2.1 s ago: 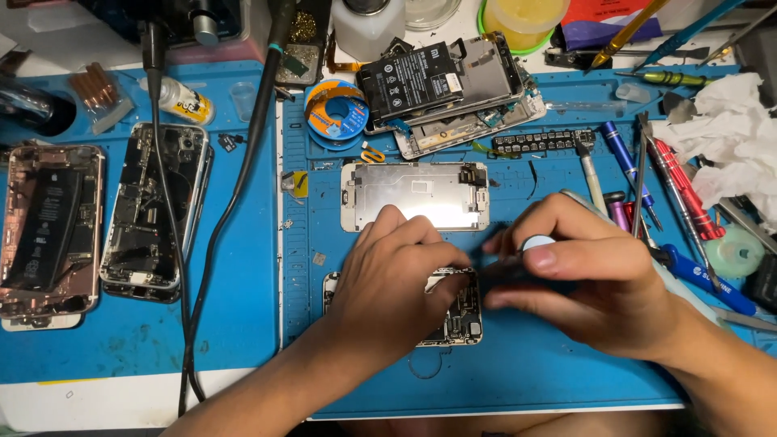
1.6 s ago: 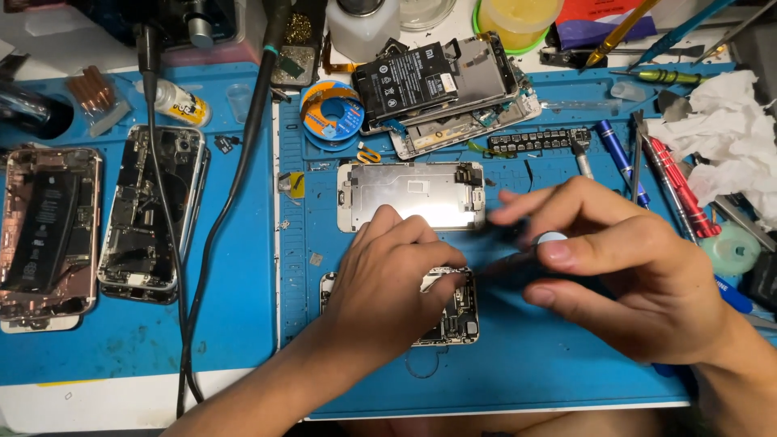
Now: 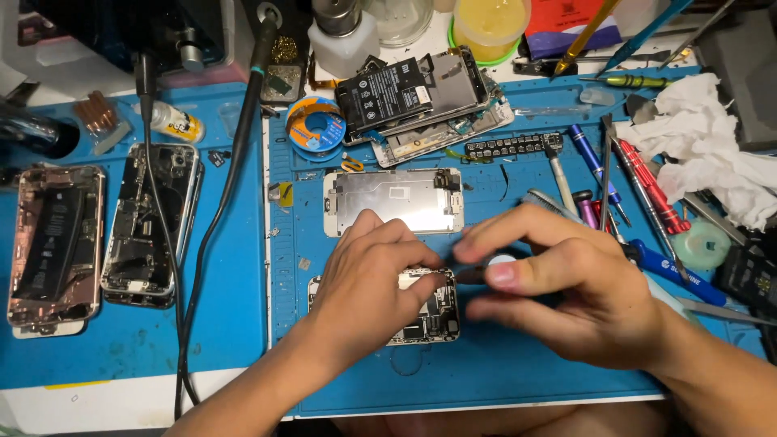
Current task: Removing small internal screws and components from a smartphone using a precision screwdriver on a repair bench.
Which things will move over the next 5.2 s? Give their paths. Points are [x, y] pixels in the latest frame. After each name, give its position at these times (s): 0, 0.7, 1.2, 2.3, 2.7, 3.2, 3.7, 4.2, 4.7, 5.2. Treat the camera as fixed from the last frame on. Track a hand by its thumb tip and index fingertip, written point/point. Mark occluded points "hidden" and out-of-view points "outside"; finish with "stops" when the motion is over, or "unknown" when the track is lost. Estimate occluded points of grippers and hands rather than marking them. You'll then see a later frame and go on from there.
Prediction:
grey precision screwdriver: [478, 274] [555, 190] [553, 170] [537, 169] [551, 170] [556, 168] [559, 172] [574, 177] [575, 189] [525, 201]
right hand: [478, 319]/[497, 278] [574, 188]/[635, 140] [549, 161]/[597, 110] [530, 157]/[577, 108] [556, 151]/[619, 99] [562, 143]/[632, 88] [573, 153]/[648, 103] [574, 171]/[667, 115] [564, 186]/[671, 133] [517, 236]/[602, 157]

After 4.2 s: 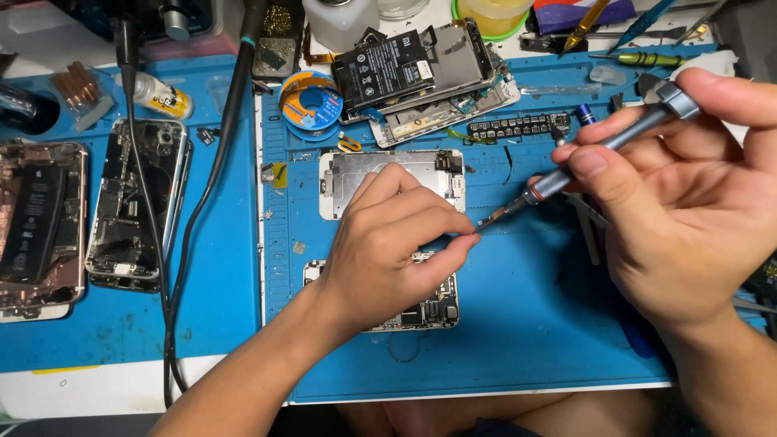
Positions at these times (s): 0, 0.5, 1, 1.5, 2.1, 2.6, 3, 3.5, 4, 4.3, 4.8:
grey precision screwdriver: [585, 159] [587, 172] [534, 184] [485, 217] [480, 232] [478, 245] [478, 248] [474, 262] [518, 189] [537, 154] [532, 162]
left hand: [478, 233]/[469, 236] [476, 231]/[467, 236] [465, 240]/[455, 237] [434, 261]/[433, 243] [434, 259]/[433, 253] [430, 257]/[431, 254] [429, 255]/[430, 252] [428, 256]/[431, 256] [435, 258]/[430, 256] [436, 257]/[430, 261] [500, 294]/[485, 221]
right hand: [585, 153]/[689, 91] [574, 169]/[694, 110] [524, 221]/[619, 135] [492, 250]/[527, 175] [475, 271]/[507, 203] [512, 270]/[503, 244] [516, 273]/[501, 244] [508, 270]/[476, 251] [521, 222]/[568, 147] [533, 172]/[585, 87] [528, 178]/[567, 97]

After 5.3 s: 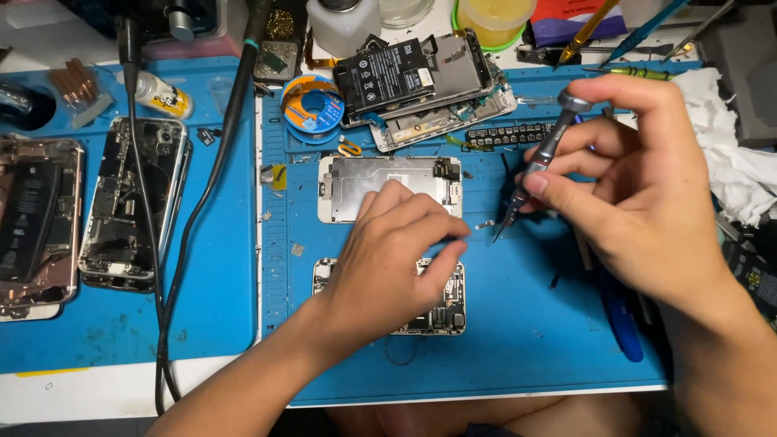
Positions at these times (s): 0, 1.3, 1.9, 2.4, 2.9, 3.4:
grey precision screwdriver: [537, 165] [561, 160] [563, 160] [568, 168] [558, 181] [620, 179]
left hand: [465, 244]/[466, 236] [485, 248]/[474, 250] [479, 245]/[472, 248] [473, 240]/[466, 244] stops
right hand: [534, 183]/[581, 95] [558, 177]/[645, 84] [563, 176]/[648, 82] [558, 200]/[654, 114] [549, 212]/[644, 135] [605, 201]/[627, 157]

